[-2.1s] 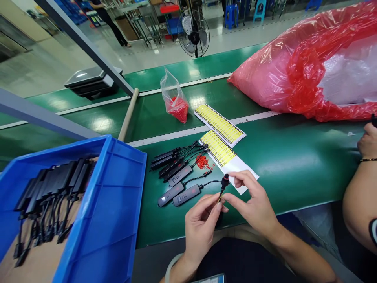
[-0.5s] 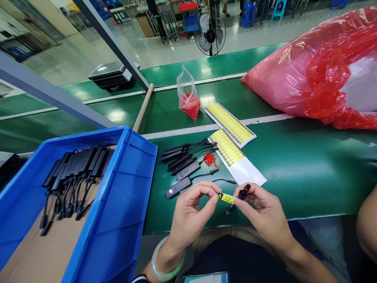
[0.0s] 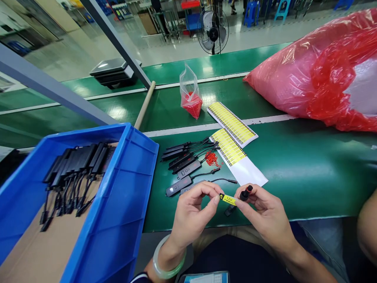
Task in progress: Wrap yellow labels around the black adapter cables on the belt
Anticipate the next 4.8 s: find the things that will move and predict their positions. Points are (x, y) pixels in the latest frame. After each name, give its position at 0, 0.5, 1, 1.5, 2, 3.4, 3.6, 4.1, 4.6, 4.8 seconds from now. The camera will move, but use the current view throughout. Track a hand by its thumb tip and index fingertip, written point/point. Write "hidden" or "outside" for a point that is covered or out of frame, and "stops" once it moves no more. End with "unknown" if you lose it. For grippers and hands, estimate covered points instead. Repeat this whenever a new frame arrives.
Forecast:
black cable adapter: (230, 210) (229, 209) (229, 209) (265, 174) (288, 153) (300, 149) stops
black cable adapter: (186, 189) (186, 189) (186, 189) (186, 189) (186, 189) (193, 191) (200, 187) (244, 207) (253, 221) (246, 225)
yellow label: (229, 200) (227, 200) (228, 199) (263, 169) (286, 149) (320, 180) stops
yellow label: hidden hidden hidden hidden hidden (279, 166) (278, 163) (258, 155) (269, 152) (272, 153)

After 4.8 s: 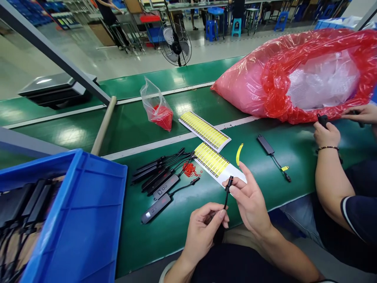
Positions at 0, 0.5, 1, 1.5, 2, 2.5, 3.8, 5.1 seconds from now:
black cable adapter: (220, 230) (216, 230) (213, 232) (211, 232) (207, 226) (205, 227) (214, 224) (210, 226)
yellow label: (239, 153) (228, 157) (234, 154) (204, 208) (205, 209) (203, 218) (213, 210) (211, 202)
left hand: (225, 210)/(228, 212) (219, 214)/(223, 216) (211, 212)/(212, 205) (213, 215)/(214, 205) (214, 215)/(220, 210) (213, 217)/(216, 211) (221, 213)/(222, 218) (207, 202)/(207, 208)
right hand: (230, 186)/(238, 163) (216, 200)/(229, 167) (240, 181)/(242, 169) (212, 209)/(221, 205) (211, 207)/(222, 202) (213, 211)/(212, 204) (220, 205)/(222, 205) (220, 206)/(224, 208)

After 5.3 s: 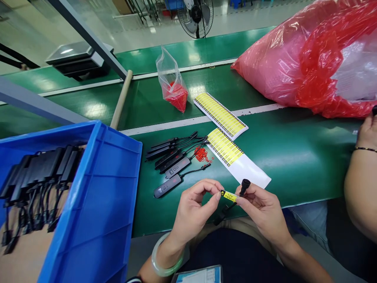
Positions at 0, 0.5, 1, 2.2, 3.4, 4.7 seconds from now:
black cable adapter: (221, 216) (220, 215) (223, 215) (308, 142) stops
black cable adapter: (168, 186) (168, 186) (168, 186) (168, 186) (182, 184) (211, 233)
yellow label: (230, 196) (227, 196) (227, 195) hidden (302, 169) (302, 169)
half-used sheet of yellow labels: (237, 160) (237, 160) (237, 160) (242, 169) (237, 167) (237, 167)
left hand: (220, 191)/(220, 197) (219, 192)/(219, 197) (219, 192)/(218, 198) (245, 190)/(249, 174) (193, 177)/(196, 179) (212, 201)/(215, 193)
right hand: (234, 198)/(237, 201) (234, 198)/(237, 201) (235, 195)/(241, 185) (288, 165)/(280, 166) (250, 171)/(248, 167) (241, 174)/(241, 165)

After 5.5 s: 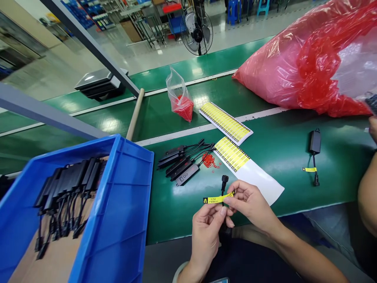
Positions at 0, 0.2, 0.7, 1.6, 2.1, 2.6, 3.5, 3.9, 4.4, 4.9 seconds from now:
black cable adapter: (224, 232) (224, 229) (218, 225) (227, 219) (227, 218) (224, 217) (243, 215) (304, 149) (318, 143) (318, 143)
yellow label: (217, 199) (218, 202) (220, 205) (222, 203) (223, 203) (221, 203) (234, 206) (284, 188) (325, 173) (325, 173)
half-used sheet of yellow labels: (247, 168) (247, 168) (247, 168) (247, 168) (247, 168) (247, 168) (247, 168) (247, 168) (255, 173) (248, 172)
left hand: (225, 206)/(228, 206) (225, 208)/(227, 203) (226, 213)/(228, 211) (210, 203)/(212, 208) (211, 202)/(212, 207) (211, 200)/(211, 206) (216, 196)/(218, 207) (251, 184)/(245, 170) (257, 190)/(242, 161) (222, 169)/(217, 157)
right hand: (222, 198)/(228, 196) (222, 198)/(226, 194) (227, 202)/(228, 203) (228, 203)/(230, 204) (228, 204)/(232, 207) (227, 202)/(229, 205) (244, 202)/(247, 192) (314, 155)/(301, 159) (257, 161)/(254, 154) (273, 167)/(267, 166)

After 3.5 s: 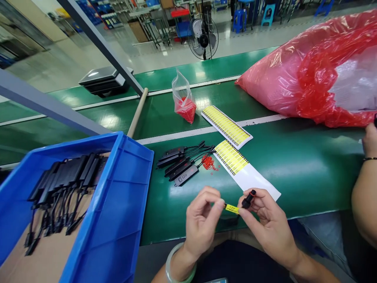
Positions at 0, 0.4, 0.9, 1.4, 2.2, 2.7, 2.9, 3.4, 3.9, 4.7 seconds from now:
black cable adapter: (240, 218) (300, 157) (314, 152) stops
black cable adapter: (180, 171) (180, 171) (180, 171) (180, 171) (199, 192) (221, 218) (222, 214) (183, 199) (205, 193) (179, 211)
yellow label: (232, 208) (279, 194) (320, 182) stops
yellow label: hidden hidden hidden (262, 169) (244, 150) (250, 154) (243, 157) (251, 163) (272, 190) (261, 164)
half-used sheet of yellow labels: (246, 170) (246, 170) (249, 178) (247, 176) stops
left hand: (215, 198)/(216, 209) (248, 188)/(243, 174) (254, 195)/(241, 165) (221, 172)/(216, 160) (203, 164)/(202, 164) (225, 195)/(227, 201) (225, 198)/(227, 201) (196, 191)/(196, 187) (222, 190)/(220, 181) (213, 181)/(212, 183)
right hand: (242, 205)/(245, 196) (310, 163)/(298, 166) (256, 165)/(253, 159) (271, 173)/(266, 171) (248, 169)/(248, 157) (236, 188)/(249, 160) (231, 194)/(242, 164) (264, 165)/(263, 167) (285, 193)/(282, 193) (258, 179)/(264, 162)

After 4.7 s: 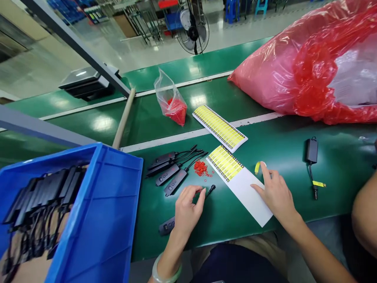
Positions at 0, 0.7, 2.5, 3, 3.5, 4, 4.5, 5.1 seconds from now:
black cable adapter: (170, 226) (167, 224) hidden hidden hidden (163, 236) (163, 235) (162, 228)
yellow label: (257, 167) (252, 185) (252, 181) stops
left hand: (205, 191)/(205, 193) (208, 190)/(208, 190) (214, 199)/(217, 193) unknown
right hand: (254, 183)/(260, 166) (249, 183)/(253, 176) (214, 175)/(215, 174) unknown

